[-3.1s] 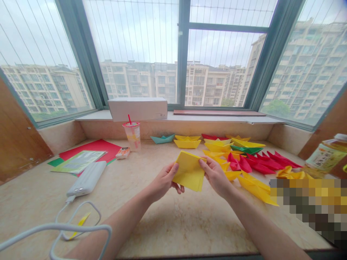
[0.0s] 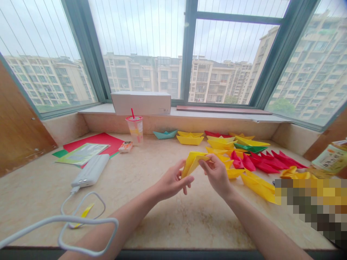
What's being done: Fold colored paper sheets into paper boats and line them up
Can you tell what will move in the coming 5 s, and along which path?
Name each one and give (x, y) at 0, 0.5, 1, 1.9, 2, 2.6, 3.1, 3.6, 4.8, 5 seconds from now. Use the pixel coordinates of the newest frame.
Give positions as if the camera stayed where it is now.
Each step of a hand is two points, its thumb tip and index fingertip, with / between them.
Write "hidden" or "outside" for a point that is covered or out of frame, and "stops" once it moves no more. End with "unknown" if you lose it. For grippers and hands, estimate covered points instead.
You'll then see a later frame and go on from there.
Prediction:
yellow paper boat: (192, 162) (194, 160) (194, 165) (189, 168) (188, 169) (193, 185) (197, 179) (203, 167) (198, 167) (198, 168)
left hand: (194, 176)/(195, 164) (194, 173)/(195, 162) (180, 160)/(193, 156) (190, 168)/(187, 163) (189, 168)/(186, 164) (197, 178)/(195, 173) (193, 169)/(189, 169) (189, 165)/(187, 162) (194, 175)/(191, 171) (195, 175)/(193, 183)
right hand: (199, 162)/(203, 162) (199, 160)/(200, 152) (198, 164)/(195, 154) (191, 173)/(185, 167) (191, 172)/(189, 177) (192, 169)/(190, 181) (199, 161)/(199, 172) (226, 150)/(216, 155) (198, 164)/(201, 165) (195, 167)/(198, 168)

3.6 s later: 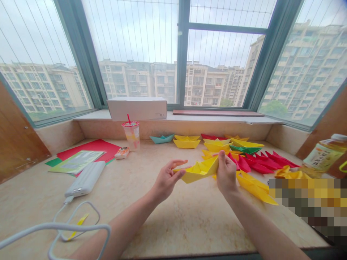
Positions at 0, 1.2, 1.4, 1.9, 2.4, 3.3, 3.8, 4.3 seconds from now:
yellow paper boat: (200, 170) (194, 171) (194, 172) (191, 174) (191, 171) (190, 172) (184, 172) (187, 169)
left hand: (185, 169)/(184, 166) (190, 178)/(188, 175) (191, 178)/(190, 187) (192, 174)/(193, 182) (187, 172)/(187, 185) (184, 176)/(178, 180) (183, 172)/(180, 177) (182, 174)/(179, 177)
right hand: (221, 153)/(212, 158) (194, 167)/(197, 168) (191, 170)/(194, 172) (191, 171)/(193, 174) (188, 178)/(195, 192) (196, 166)/(200, 179) (191, 176)/(193, 179) (195, 172)/(195, 178)

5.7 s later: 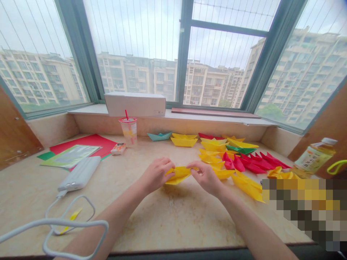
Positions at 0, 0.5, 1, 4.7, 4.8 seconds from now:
yellow paper boat: (178, 175) (184, 180) (186, 180) (176, 172) (177, 172)
left hand: (173, 173)/(174, 171) (178, 177)/(178, 178) (180, 180)/(178, 182) (170, 172)/(172, 171) (171, 171)/(173, 171)
right hand: (192, 171)/(186, 169) (188, 175)/(186, 177) (191, 171)/(187, 171) unknown

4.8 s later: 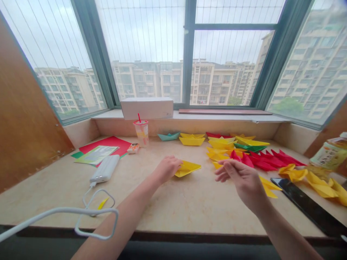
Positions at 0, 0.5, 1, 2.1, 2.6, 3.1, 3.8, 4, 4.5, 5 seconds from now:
yellow paper boat: (186, 168) (183, 169) (181, 159) hidden (194, 143) stops
left hand: (180, 167)/(182, 167) (180, 165)/(181, 166) (177, 157)/(179, 157) unknown
right hand: (227, 166)/(221, 168) (191, 171)/(188, 166) (197, 166)/(198, 167) (195, 168)/(195, 168) (196, 167)/(196, 169) stops

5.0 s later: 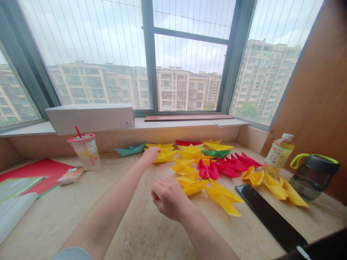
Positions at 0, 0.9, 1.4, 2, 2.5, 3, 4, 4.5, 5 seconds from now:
yellow paper boat: (164, 156) (158, 160) stops
golden yellow origami paper: (192, 184) (192, 184) (192, 184) (192, 184) (192, 188) (136, 195) (132, 189) (135, 202) (139, 203)
golden yellow origami paper: (184, 166) (184, 166) (184, 166) (184, 166) (184, 166) (184, 166) (184, 166) (184, 166) (174, 166)
left hand: (159, 153)/(161, 153) (151, 155)/(153, 155) (130, 190)/(135, 188) (135, 200)/(134, 207) (135, 199)/(135, 205) (128, 203)/(144, 181) (122, 181)/(131, 170) (127, 187)/(129, 177) (139, 210)/(146, 203)
right hand: (157, 196)/(156, 199) (163, 189)/(163, 194) (164, 193)/(165, 201) (167, 190)/(171, 196) (178, 198)/(186, 194) (150, 187)/(152, 184) (144, 189)/(145, 178) (169, 174)/(170, 172) (176, 169)/(175, 172)

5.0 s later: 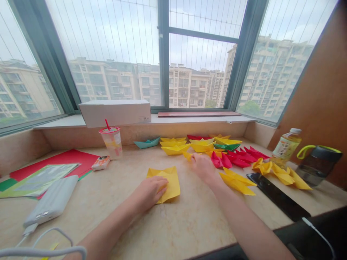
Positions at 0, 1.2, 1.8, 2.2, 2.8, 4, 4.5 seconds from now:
golden yellow origami paper: (166, 183) (129, 236) (129, 236) (129, 236) (129, 236) (165, 193) (162, 186)
golden yellow origami paper: (189, 156) (165, 176) (151, 175) (138, 164) (138, 166) (157, 186) (160, 181)
left hand: (166, 189)/(171, 185) (152, 164)/(167, 172) (150, 161)/(153, 163) (131, 156)/(135, 155) (134, 156)/(138, 156) (159, 169)/(154, 158) (153, 171)/(147, 158)
right hand: (193, 158)/(191, 161) (180, 163)/(177, 158) (171, 176)/(167, 169) (172, 172)/(168, 171) (154, 217)/(149, 223) (174, 167)/(173, 160) (208, 161)/(206, 163)

